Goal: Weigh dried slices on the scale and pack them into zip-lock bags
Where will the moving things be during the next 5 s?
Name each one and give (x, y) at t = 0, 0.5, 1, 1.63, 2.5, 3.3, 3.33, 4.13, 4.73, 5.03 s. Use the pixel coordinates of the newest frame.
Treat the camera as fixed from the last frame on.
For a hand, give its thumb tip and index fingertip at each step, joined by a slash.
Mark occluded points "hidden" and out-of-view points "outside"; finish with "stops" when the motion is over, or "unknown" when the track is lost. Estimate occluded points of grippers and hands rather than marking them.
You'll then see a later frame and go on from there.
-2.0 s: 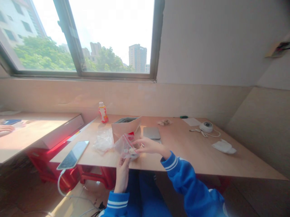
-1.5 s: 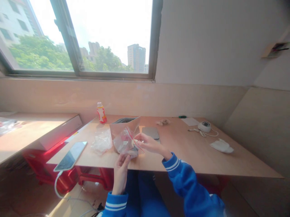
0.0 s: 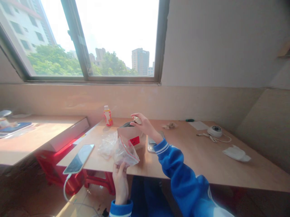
clear zip-lock bag: (125, 152) (124, 152) (126, 152) (132, 151) (139, 163) (106, 143) (107, 141) (109, 141) hidden hidden
clear zip-lock bag: (169, 125) (169, 125) (169, 125) (169, 125) (169, 125) (169, 125) (169, 125) (180, 132) (176, 156) (166, 161)
left hand: (125, 161)/(123, 158) (124, 162)/(122, 159) (126, 162)/(124, 160) (132, 161)/(129, 153) (134, 161)/(134, 159) (102, 145)/(101, 142) (104, 143)/(101, 141) (112, 144)/(113, 140) (165, 162)/(161, 152) (163, 162)/(163, 166)
right hand: (130, 123)/(131, 117) (132, 124)/(132, 121) (139, 123)/(136, 126) (133, 152)/(134, 143) (147, 159)/(142, 159) unknown

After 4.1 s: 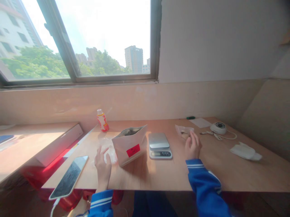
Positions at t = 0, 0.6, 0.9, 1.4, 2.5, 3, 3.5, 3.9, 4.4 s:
clear zip-lock bag: (184, 133) (186, 166) (173, 173) (150, 169) (165, 170) (145, 144) (141, 146) (143, 147) (143, 147)
small dried slice: hidden hidden hidden hidden hidden hidden hidden (145, 146) (132, 124)
left hand: (108, 154)/(109, 149) (172, 174)/(166, 161) (170, 175)/(170, 178) (157, 169)/(155, 177) (157, 164)/(158, 155) (146, 150)/(147, 146) (139, 148)/(140, 146) (141, 149)/(142, 147) (141, 149)/(143, 147)
right hand: (189, 138)/(189, 131) (195, 158)/(191, 153) (178, 158)/(175, 153) (159, 175)/(157, 174) (179, 159)/(178, 154) (146, 146)/(140, 144) (141, 146)/(137, 143) (148, 144)/(146, 145) (124, 125)/(123, 124)

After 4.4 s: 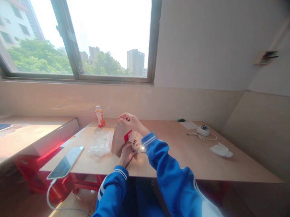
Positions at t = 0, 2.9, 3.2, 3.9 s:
dark-edged dried slice: hidden (135, 138) (136, 139) (128, 113)
right hand: (120, 119)/(118, 118) (133, 142)/(130, 138) (134, 141)/(132, 139) (124, 115)/(124, 109)

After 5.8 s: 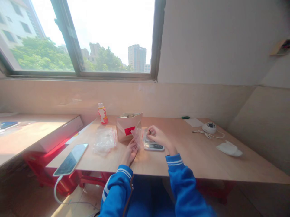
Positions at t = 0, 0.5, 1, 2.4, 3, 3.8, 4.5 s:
clear zip-lock bag: (139, 137) (137, 137) (138, 139) (130, 159) (105, 135) (106, 137) (106, 137)
kraft paper pouch with red label: (129, 127) (129, 127) (129, 127) (129, 140) (127, 136) (128, 133) (128, 133)
small dark dried slice: (149, 133) (131, 114) hidden hidden hidden hidden hidden
left hand: (137, 143)/(135, 136) (137, 143)/(136, 137) (136, 142)/(136, 137) (121, 142)/(125, 141) (101, 135)/(96, 133) (134, 154)/(136, 158) (133, 152)/(136, 156)
right hand: (147, 135)/(148, 131) (130, 114)/(127, 113) (137, 115)/(132, 115) (133, 134)/(132, 128) (139, 148)/(136, 143) (167, 148)/(163, 147) (161, 150)/(157, 147)

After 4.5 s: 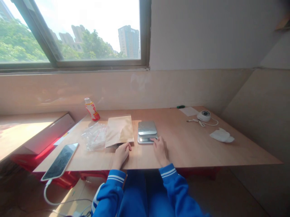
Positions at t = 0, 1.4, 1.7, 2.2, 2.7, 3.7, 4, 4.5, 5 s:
brown angular dried slice: hidden hidden hidden hidden hidden (118, 148) (120, 147) (137, 139) (145, 129)
left hand: (127, 148)/(129, 151) (121, 150)/(124, 151) (118, 150)/(117, 148) (120, 147)/(120, 149) (118, 141)/(118, 143) (120, 152)/(114, 149) (117, 148)/(113, 150) (136, 141)/(133, 139) (135, 134)/(135, 132)
right hand: (155, 143)/(151, 140) (162, 138)/(159, 138) (163, 138)/(161, 138) (162, 139)/(159, 138) stops

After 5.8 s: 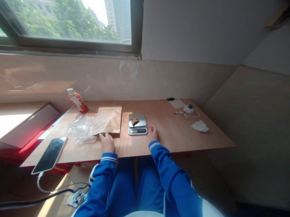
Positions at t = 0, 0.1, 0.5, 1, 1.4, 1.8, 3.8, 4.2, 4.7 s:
pale round dried slice: hidden hidden hidden (108, 138) (120, 140) (136, 125) (142, 120) stops
left hand: (109, 136)/(109, 132) (110, 135)/(110, 133) (110, 134)/(108, 133) (112, 136)/(108, 134) (124, 142)/(116, 136) (140, 125)/(137, 119) (115, 134)/(115, 136) (113, 136)/(114, 136) (112, 139)/(114, 136)
right hand: (151, 129)/(149, 128) (153, 129)/(151, 128) (157, 132)/(154, 133) (155, 130)/(154, 130) (155, 127)/(156, 126) stops

